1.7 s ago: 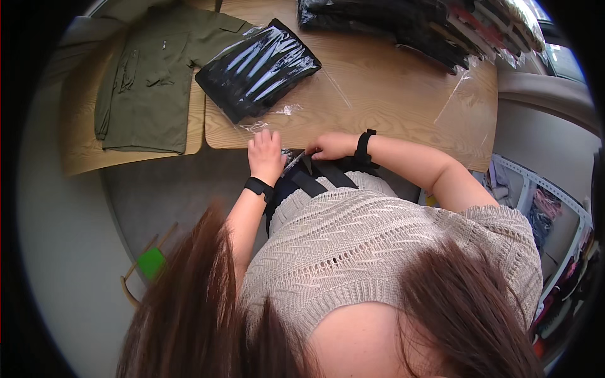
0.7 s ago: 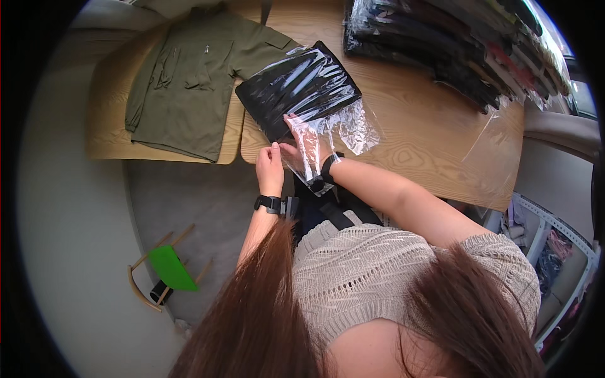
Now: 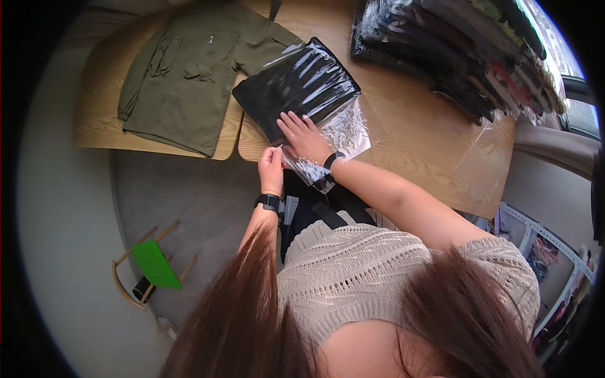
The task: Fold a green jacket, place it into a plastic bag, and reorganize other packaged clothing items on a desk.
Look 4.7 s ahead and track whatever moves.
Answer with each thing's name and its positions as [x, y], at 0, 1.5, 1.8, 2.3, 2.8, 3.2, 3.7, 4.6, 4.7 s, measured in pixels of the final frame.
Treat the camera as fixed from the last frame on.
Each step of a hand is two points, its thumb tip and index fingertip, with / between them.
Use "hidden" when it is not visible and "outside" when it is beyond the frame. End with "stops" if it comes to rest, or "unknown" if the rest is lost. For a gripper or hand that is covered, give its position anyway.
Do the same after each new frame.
black garment in clear plastic bag: [297, 91] [292, 90] [291, 90] [293, 90] [292, 89] [291, 87] [290, 80] [291, 84] [293, 86]
left hand: [277, 147]/[282, 153] [243, 119]/[239, 119] [262, 122]/[249, 115] [355, 163]/[351, 143] [327, 105]/[332, 102] [324, 102]/[326, 98] [323, 93]/[323, 88] [256, 99]/[260, 102] [257, 99]/[261, 102]
right hand: [286, 145]/[279, 121] [350, 94]/[352, 85] [347, 86]/[343, 89] [374, 129]/[369, 112] [357, 115]/[359, 128] [357, 119]/[363, 131] [357, 120]/[361, 130] [326, 74]/[330, 78] [328, 75]/[332, 79]

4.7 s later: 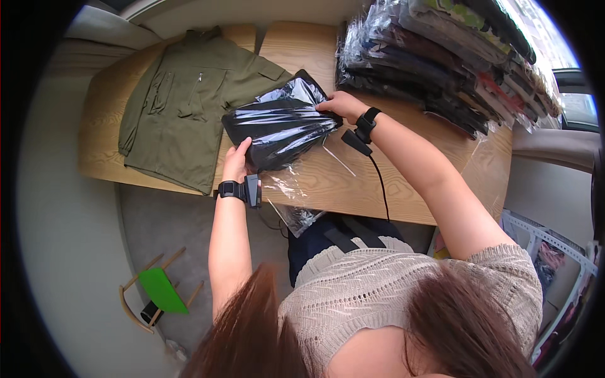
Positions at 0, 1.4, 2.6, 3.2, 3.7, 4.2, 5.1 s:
black garment in clear plastic bag: [282, 121] [318, 169] [315, 168] [318, 167] [321, 179] [329, 135] [327, 150]
left hand: [248, 138]/[252, 139] [315, 197]/[311, 167] [307, 181]/[307, 153] [269, 166]/[253, 152] [253, 153]/[258, 153] [244, 151]/[253, 153] [282, 200]/[284, 196]
right hand: [315, 108]/[320, 110] [321, 184]/[310, 166] [325, 165]/[312, 149] [338, 134]/[340, 115] [345, 114]/[342, 125] [397, 132]/[387, 140] [376, 184]/[375, 183]

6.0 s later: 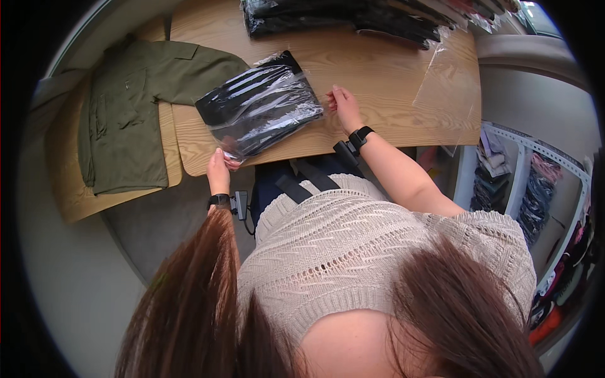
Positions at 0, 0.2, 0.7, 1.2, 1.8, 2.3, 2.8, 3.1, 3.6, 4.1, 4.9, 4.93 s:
black garment in clear plastic bag: [260, 106] [260, 106] [261, 107] [262, 103] [265, 104] [262, 102] [260, 102] [262, 101] [262, 100] [260, 96] stops
left hand: [216, 148]/[227, 158] [216, 149]/[227, 158] [217, 153]/[228, 160] [241, 168]/[233, 166] [240, 166]/[234, 161] [225, 150]/[233, 154] [222, 145]/[231, 153] [224, 146]/[233, 152] [223, 141]/[232, 148] [219, 149]/[214, 143] [254, 126]/[252, 99] [254, 126]/[252, 99]
right hand: [329, 90]/[324, 98] [329, 103]/[328, 108] [326, 101]/[326, 109] [327, 96]/[327, 105] [330, 93]/[331, 99] [329, 93]/[328, 101] [314, 86]/[319, 97] [319, 81]/[319, 94] [317, 78]/[319, 84] [261, 126]/[248, 110] [279, 110]/[263, 99] [279, 110]/[263, 99]

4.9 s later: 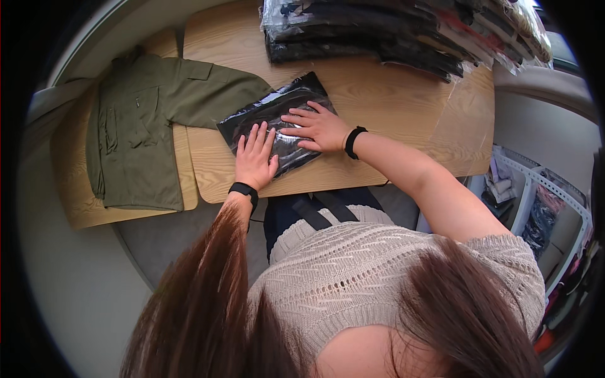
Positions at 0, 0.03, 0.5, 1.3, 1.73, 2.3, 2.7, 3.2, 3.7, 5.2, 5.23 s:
black garment in clear plastic bag: [281, 125] [280, 124] [280, 123] [280, 122] [280, 121] [278, 122] [280, 125] [279, 121] [284, 124] [210, 27] [209, 28]

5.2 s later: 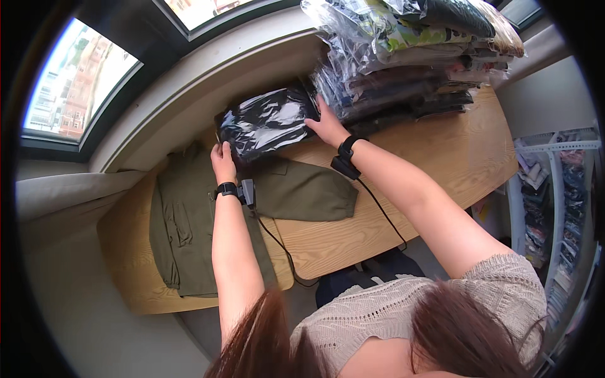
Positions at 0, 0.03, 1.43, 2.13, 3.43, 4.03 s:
olive green jacket: [200, 222] [200, 222] [290, 289] [321, 301] [270, 223] [266, 224]
left hand: [224, 145]/[220, 148] [221, 145]/[214, 149] outside/[296, 377] outside [210, 252]/[203, 241] [260, 291]/[252, 295]
right hand: [305, 121]/[315, 101] [306, 123]/[315, 100] [332, 233]/[323, 209] [418, 249]/[416, 242] [342, 193]/[348, 173] [309, 183]/[309, 171]

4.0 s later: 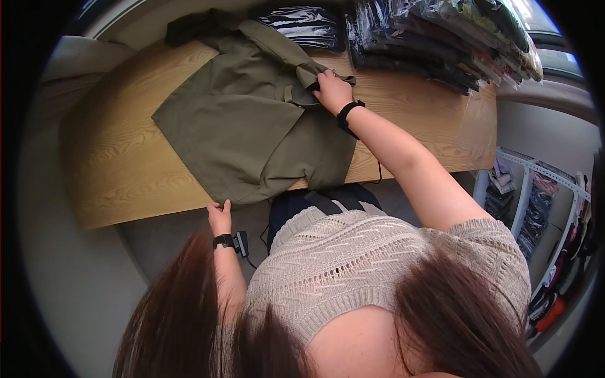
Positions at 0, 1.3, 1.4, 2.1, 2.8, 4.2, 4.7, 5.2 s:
olive green jacket: [255, 123] [267, 125] [266, 125] [267, 129] [266, 129] [251, 115] [257, 105] [256, 103]
left hand: [226, 200]/[216, 204] [228, 209]/[234, 209] [228, 208]/[234, 208] [226, 212]/[225, 210] [225, 217]/[224, 215] [235, 161]/[232, 153] [243, 121]/[244, 116] [202, 104]/[191, 101]
right hand: [316, 92]/[321, 80] [342, 179]/[350, 185] [342, 183]/[350, 186] [359, 157]/[353, 161] [345, 188]/[345, 187] [303, 144]/[309, 123] [329, 115]/[322, 110] [352, 108]/[341, 98]

